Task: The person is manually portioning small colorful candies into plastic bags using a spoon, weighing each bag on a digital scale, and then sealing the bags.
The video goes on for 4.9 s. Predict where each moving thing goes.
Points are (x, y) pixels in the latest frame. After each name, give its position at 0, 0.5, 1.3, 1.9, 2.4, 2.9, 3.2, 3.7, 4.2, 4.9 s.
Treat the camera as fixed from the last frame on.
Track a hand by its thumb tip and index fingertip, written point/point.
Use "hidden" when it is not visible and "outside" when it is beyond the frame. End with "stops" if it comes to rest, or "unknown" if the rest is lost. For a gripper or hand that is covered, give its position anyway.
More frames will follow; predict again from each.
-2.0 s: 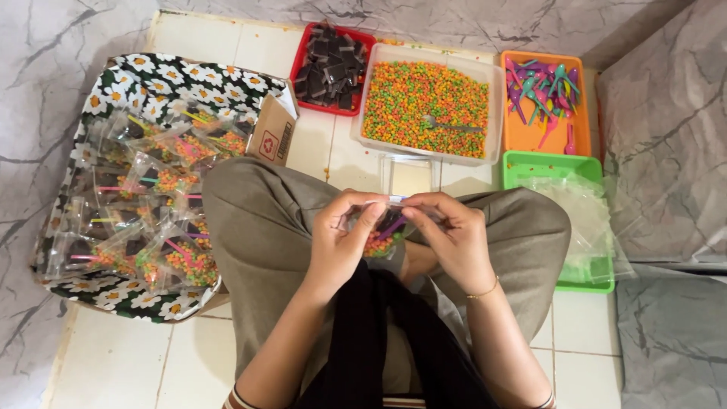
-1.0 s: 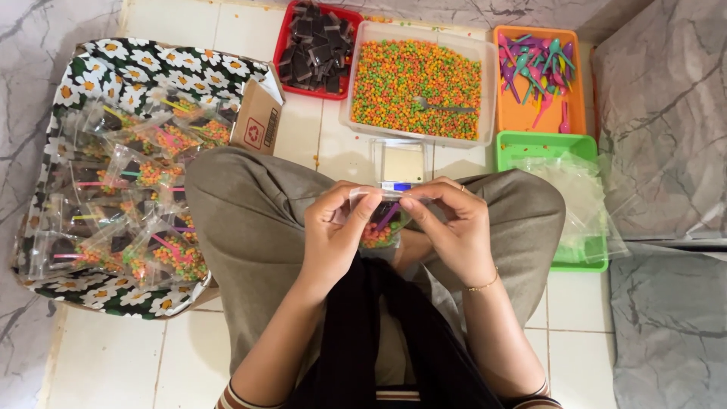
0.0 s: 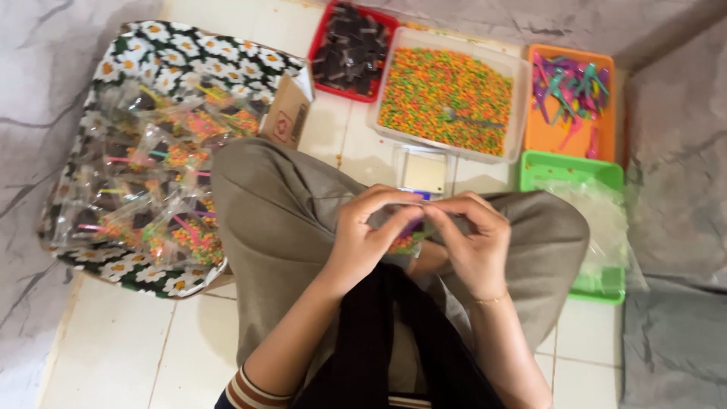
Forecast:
clear candy bag with purple spoon: (407, 231) (278, 72) (250, 97) hidden hidden hidden hidden hidden hidden hidden
clear candy bag with pink spoon: hidden hidden hidden hidden hidden hidden hidden (595, 244) (624, 225) (582, 155)
left hand: (421, 213)/(421, 200) (276, 56)/(265, 61) (255, 101)/(236, 103) (234, 86)/(211, 74) (199, 78)/(200, 75) (351, 65)/(364, 42) (435, 129)/(450, 115) (447, 141)/(457, 128) (486, 151)/(500, 139) (564, 165)/(572, 163)
right hand: (425, 210)/(428, 207) (493, 176)/(500, 152) (559, 205)/(555, 191) (551, 197)/(549, 185) (608, 242)/(610, 229) (631, 230)/(637, 222) (617, 228)/(650, 229) (625, 229)/(626, 242) (650, 210)/(654, 223) (585, 166)/(584, 160)

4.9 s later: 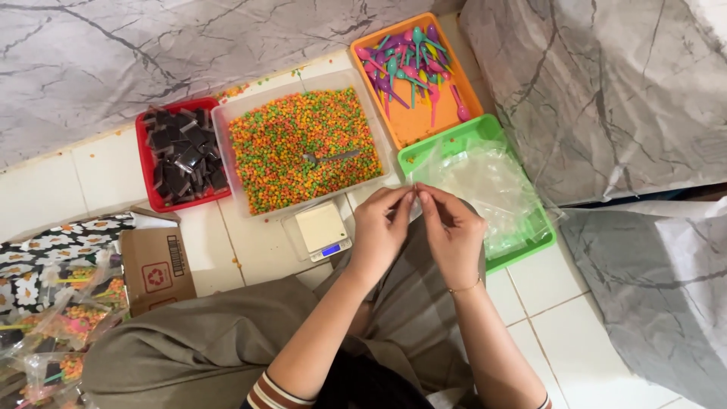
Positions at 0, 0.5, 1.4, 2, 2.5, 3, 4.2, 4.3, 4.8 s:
clear candy bag with pink spoon: (418, 182) (384, 183) (408, 194) (407, 184) (400, 161) (394, 166) (357, 237) (358, 236) (310, 226)
small pink plastic spoon: (460, 105) (460, 105) (460, 105) (460, 105) (455, 97) (453, 109) (369, 234) (369, 233) (306, 226)
left hand: (411, 197)/(416, 190) (422, 215)/(414, 212) (399, 206)/(392, 215) (428, 211)/(421, 154) (424, 193)/(401, 133) (421, 193)/(396, 136) (380, 247)/(354, 205) (378, 246)/(355, 208) (336, 232)/(305, 197)
right hand: (424, 196)/(420, 189) (415, 207)/(417, 199) (428, 210)/(431, 203) (423, 187)/(432, 182) (455, 116)/(450, 114) (455, 111)/(454, 108) (369, 230)/(370, 230) (371, 230)/(372, 233) (335, 203)/(329, 201)

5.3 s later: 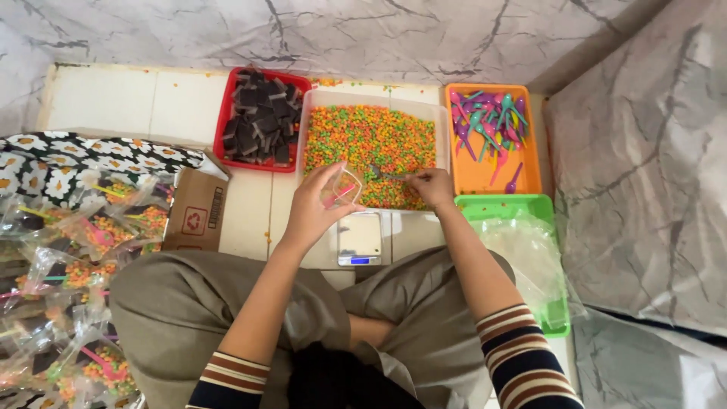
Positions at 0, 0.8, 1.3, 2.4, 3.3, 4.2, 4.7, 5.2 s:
clear candy bag with pink spoon: (342, 190) (336, 156) (343, 151) (352, 153) (335, 155) (345, 159) stops
small pink plastic spoon: (342, 193) (336, 160) (342, 155) hidden hidden (346, 162) (349, 165) (364, 183)
metal spoon: (394, 176) (404, 135) (412, 115) (379, 137) (397, 148) (393, 170) (408, 143) (403, 133)
left hand: (364, 213)/(344, 164) (357, 175)/(333, 137) (363, 168)/(338, 130) (370, 171)/(345, 132) (357, 169)/(331, 136) (366, 162)/(341, 139) (369, 175)/(340, 141) (369, 175)/(342, 146)
right hand: (410, 182)/(413, 181) (436, 123)/(426, 131) (436, 108)/(425, 123) (398, 119)/(391, 138) (431, 136)/(423, 145) (404, 160)/(401, 170) (447, 133)/(438, 140) (443, 136)/(430, 141)

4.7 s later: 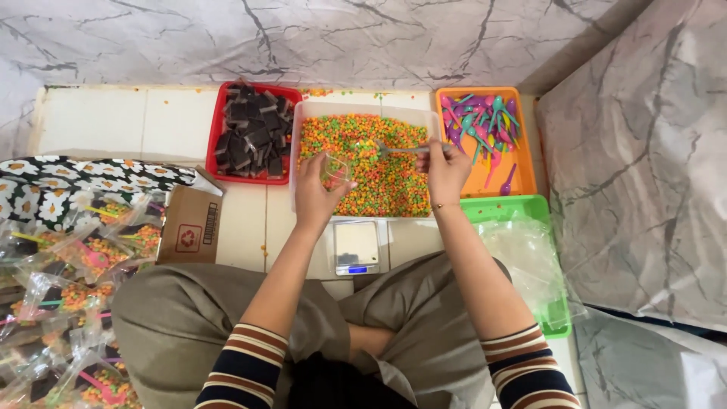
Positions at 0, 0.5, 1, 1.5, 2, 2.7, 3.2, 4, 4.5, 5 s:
clear candy bag with pink spoon: (334, 173) (330, 177) (333, 211) (371, 233) (359, 230) (359, 234) (359, 234) (358, 235) (316, 241) (204, 203)
small pink plastic spoon: (336, 176) (351, 194) (367, 213) (383, 232) (375, 230) (375, 233) (375, 233) (373, 234) (325, 240) (205, 198)
metal spoon: (396, 150) (390, 142) (400, 165) stops
left hand: (357, 185)/(326, 153) (355, 186)/(327, 158) (359, 225)/(326, 185) (322, 267)/(263, 214) (236, 289)/(214, 268) (230, 287)/(219, 286) (231, 287)/(221, 285) (227, 288)/(221, 290) (297, 317)/(254, 248) (225, 214)/(185, 179)
right hand: (433, 140)/(424, 147) (426, 145)/(414, 150) (351, 229)/(352, 202) (389, 233)/(393, 230) (390, 230)/(396, 215) (396, 257)/(408, 256) (387, 268)/(406, 262) (381, 236)/(395, 233) (335, 254)/(341, 251) (224, 185)/(230, 151)

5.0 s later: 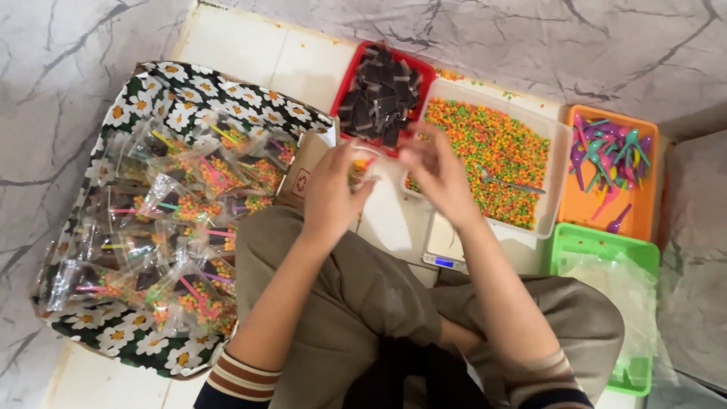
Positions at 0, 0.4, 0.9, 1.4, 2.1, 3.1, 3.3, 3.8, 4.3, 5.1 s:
clear candy bag with pink spoon: (359, 168) (323, 162) (341, 171) (415, 231) (472, 358) outside outside outside outside outside
small pink plastic spoon: (366, 164) (330, 162) (345, 168) (390, 227) (481, 346) hidden hidden hidden hidden hidden
dark chocolate sachet: hidden (382, 119) (391, 127) (439, 244) (474, 354) outside outside outside outside outside
left hand: (376, 184)/(357, 140) (345, 180)/(317, 136) (358, 191)/(332, 140) (421, 246)/(415, 194) (486, 364)/(473, 325) outside outside outside outside outside
right hand: (403, 157)/(413, 125) (362, 145)/(362, 129) (385, 144)/(389, 134) (451, 260)/(451, 255) (493, 395)/(497, 374) outside outside outside outside outside

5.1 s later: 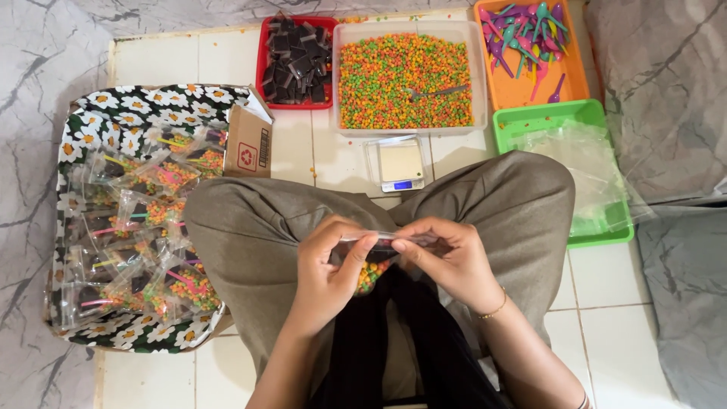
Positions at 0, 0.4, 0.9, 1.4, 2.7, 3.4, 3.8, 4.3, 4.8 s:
clear candy bag with pink spoon: (374, 265) (373, 271) (373, 273) (367, 269) (137, 254) (146, 223) hidden hidden hidden
empty clear plastic bag: hidden hidden hidden hidden hidden hidden (532, 156) (537, 166) (569, 145)
left hand: (375, 234)/(376, 239) (389, 239)/(389, 237) (387, 239)/(387, 237) (369, 231)/(374, 233) (102, 266)/(107, 261) (228, 138)/(196, 125) (410, 153)/(402, 130) (436, 165)/(433, 148) (475, 147)/(484, 129)
right hand: (399, 247)/(397, 239) (395, 245)/(392, 241) (395, 243)/(394, 239) (397, 244)/(398, 239) (399, 326)/(360, 329) (520, 119)/(517, 110) (550, 148)/(550, 143) (545, 143)/(544, 148) (610, 135)/(611, 132)

